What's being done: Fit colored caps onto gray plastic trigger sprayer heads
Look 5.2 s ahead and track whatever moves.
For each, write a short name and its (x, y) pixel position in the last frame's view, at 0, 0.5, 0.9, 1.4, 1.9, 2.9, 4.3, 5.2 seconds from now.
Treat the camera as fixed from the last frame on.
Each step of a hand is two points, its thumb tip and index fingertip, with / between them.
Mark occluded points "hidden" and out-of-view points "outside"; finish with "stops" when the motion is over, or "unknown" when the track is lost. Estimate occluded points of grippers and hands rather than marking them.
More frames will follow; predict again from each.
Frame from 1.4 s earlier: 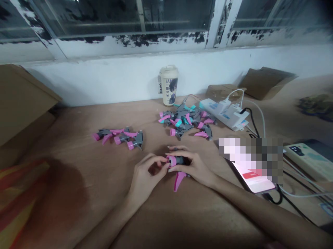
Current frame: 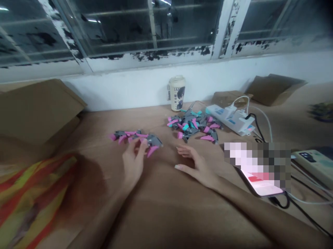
gray sprayer head with pink cap: (151, 142) (122, 138) stops
gray sprayer head with pink cap: (185, 135) (185, 135) (185, 135) (185, 134) (186, 155) (183, 167) (184, 164) (187, 157)
left hand: (146, 143)/(146, 140) (126, 137)/(120, 135) (166, 146)/(165, 142) (181, 138)/(182, 132) (183, 159)/(180, 153) (180, 168)/(179, 164) (178, 164)/(178, 166) (174, 157)/(176, 159)
right hand: (178, 168)/(180, 147) (180, 162)/(180, 157) (182, 158)/(182, 159) (185, 155)/(183, 152) (182, 158)/(179, 152) (178, 170)/(174, 164) (179, 168)/(176, 161) (184, 163)/(181, 154)

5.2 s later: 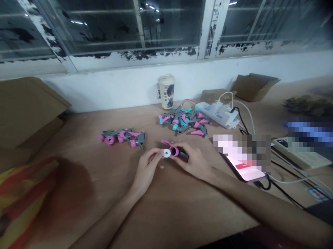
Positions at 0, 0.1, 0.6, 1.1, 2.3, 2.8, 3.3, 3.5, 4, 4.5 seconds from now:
gray sprayer head with pink cap: (177, 151) (178, 154) (175, 157) (176, 157) (176, 158) (176, 158) (176, 154) (173, 156) (131, 134) (130, 137)
small white round gasket: (166, 153) (169, 154) (171, 157) (173, 159) hidden hidden hidden hidden hidden hidden
left hand: (164, 152)/(167, 155) (166, 154)/(168, 155) (166, 158)/(166, 159) (169, 161)/(170, 160) (168, 162)/(169, 163) (170, 159)/(170, 162) (170, 158)/(170, 157) (174, 161)/(170, 153) (134, 138)/(126, 132) (129, 138)/(120, 133)
right hand: (174, 158)/(171, 149) (174, 159)/(172, 151) (171, 163)/(170, 155) (173, 162)/(170, 157) (173, 162)/(170, 159) (173, 161)/(170, 161) (173, 158)/(172, 155) (175, 160)/(170, 153) (174, 149)/(179, 138) (190, 129)/(196, 125)

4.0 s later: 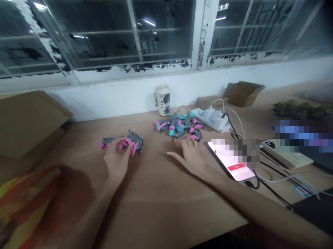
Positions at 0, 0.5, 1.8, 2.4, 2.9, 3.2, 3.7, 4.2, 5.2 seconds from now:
gray sprayer head with pink cap: (196, 135) (196, 134) (168, 160) (172, 165) stops
left hand: (133, 144)/(126, 139) (129, 145)/(120, 140) (162, 160)/(162, 155) (165, 166)/(163, 160) (166, 167)/(164, 163) (167, 166)/(166, 164) (165, 166)/(166, 165) (165, 163)/(165, 163) (163, 164)/(161, 169)
right hand: (170, 153)/(176, 143) (186, 134)/(192, 130) (163, 164)/(162, 155) (166, 171)/(164, 162) (164, 173)/(163, 164) (165, 170)/(164, 163) (163, 174)/(163, 164) (166, 170)/(164, 164) (169, 167)/(163, 158)

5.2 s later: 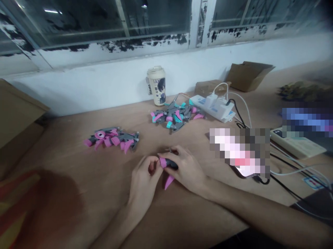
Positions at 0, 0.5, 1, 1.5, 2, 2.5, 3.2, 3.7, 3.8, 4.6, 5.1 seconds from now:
gray sprayer head with pink cap: (169, 167) (172, 164) (171, 164) (172, 165) (172, 165) (172, 163) (160, 152) (139, 134) (137, 133) (142, 132) (142, 132)
gray sprayer head with teal cap: hidden hidden hidden hidden hidden hidden hidden hidden hidden (172, 124) (163, 150)
small white round gasket: hidden (154, 158) (162, 158) (164, 159) hidden hidden hidden hidden hidden hidden hidden
left hand: (160, 163)/(158, 169) (153, 160)/(152, 166) (157, 158)/(157, 165) (160, 163)/(159, 163) (162, 166)/(160, 165) (161, 163)/(162, 162) (140, 153)/(145, 154) (122, 149)/(127, 151) (120, 148)/(127, 151) (129, 149)/(137, 155) (154, 158)/(152, 148)
right hand: (167, 165)/(159, 156) (168, 163)/(164, 155) (162, 169)/(159, 152) (162, 168)/(158, 154) (164, 168)/(158, 155) (164, 165)/(158, 153) (147, 155)/(149, 148) (128, 135)/(134, 134) (123, 133)/(132, 134) (166, 130)/(173, 126) (159, 156)/(159, 149)

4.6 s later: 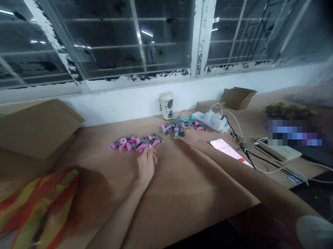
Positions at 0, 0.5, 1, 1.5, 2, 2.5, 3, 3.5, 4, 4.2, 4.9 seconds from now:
gray sprayer head with teal cap: (180, 133) (175, 151) (176, 155) (180, 158) (180, 159) (182, 157) stops
left hand: (151, 148)/(156, 154) (168, 156)/(167, 149) (174, 162)/(172, 157) (178, 167)/(178, 162) (175, 167)/(177, 161) (173, 163)/(176, 165) (171, 154)/(172, 158) (174, 160)/(171, 162) (174, 162)/(176, 161) (174, 163)/(176, 162) (174, 163)/(174, 164)
right hand: (176, 138)/(180, 135) (171, 156)/(171, 151) (172, 164)/(171, 161) (176, 169)/(176, 165) (178, 167)/(179, 165) (179, 165)/(182, 163) (176, 163)/(178, 159) (176, 163)/(177, 161) stops

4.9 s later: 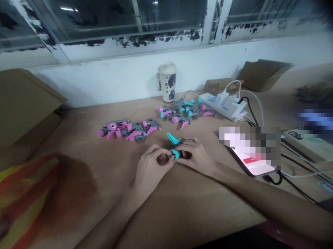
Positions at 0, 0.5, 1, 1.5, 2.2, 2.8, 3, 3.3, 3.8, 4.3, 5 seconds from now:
gray sprayer head with teal cap: (178, 152) (178, 152) (178, 150) (175, 149) (138, 123) (160, 126) stops
gray sprayer head with pink cap: (181, 121) (181, 121) (181, 121) (181, 121) (181, 121) (179, 119) (178, 121) (180, 131) (182, 158) (184, 161) (184, 162)
left hand: (170, 158)/(170, 158) (170, 157)/(171, 157) (173, 154)/(174, 159) (166, 151)/(167, 155) (149, 143)/(154, 148) (152, 142)/(157, 146) (155, 144)/(157, 148) (160, 147)/(159, 148) (176, 161)/(174, 155) (177, 162)/(174, 159) (178, 162)/(178, 157)
right hand: (174, 158)/(175, 156) (173, 157)/(175, 156) (172, 156)/(176, 154) (169, 156)/(175, 154) (142, 126)/(137, 120) (178, 123)/(175, 116) (178, 123)/(173, 118) (180, 132)/(175, 127) (181, 162)/(173, 156) (175, 176)/(172, 161) (176, 170)/(175, 156)

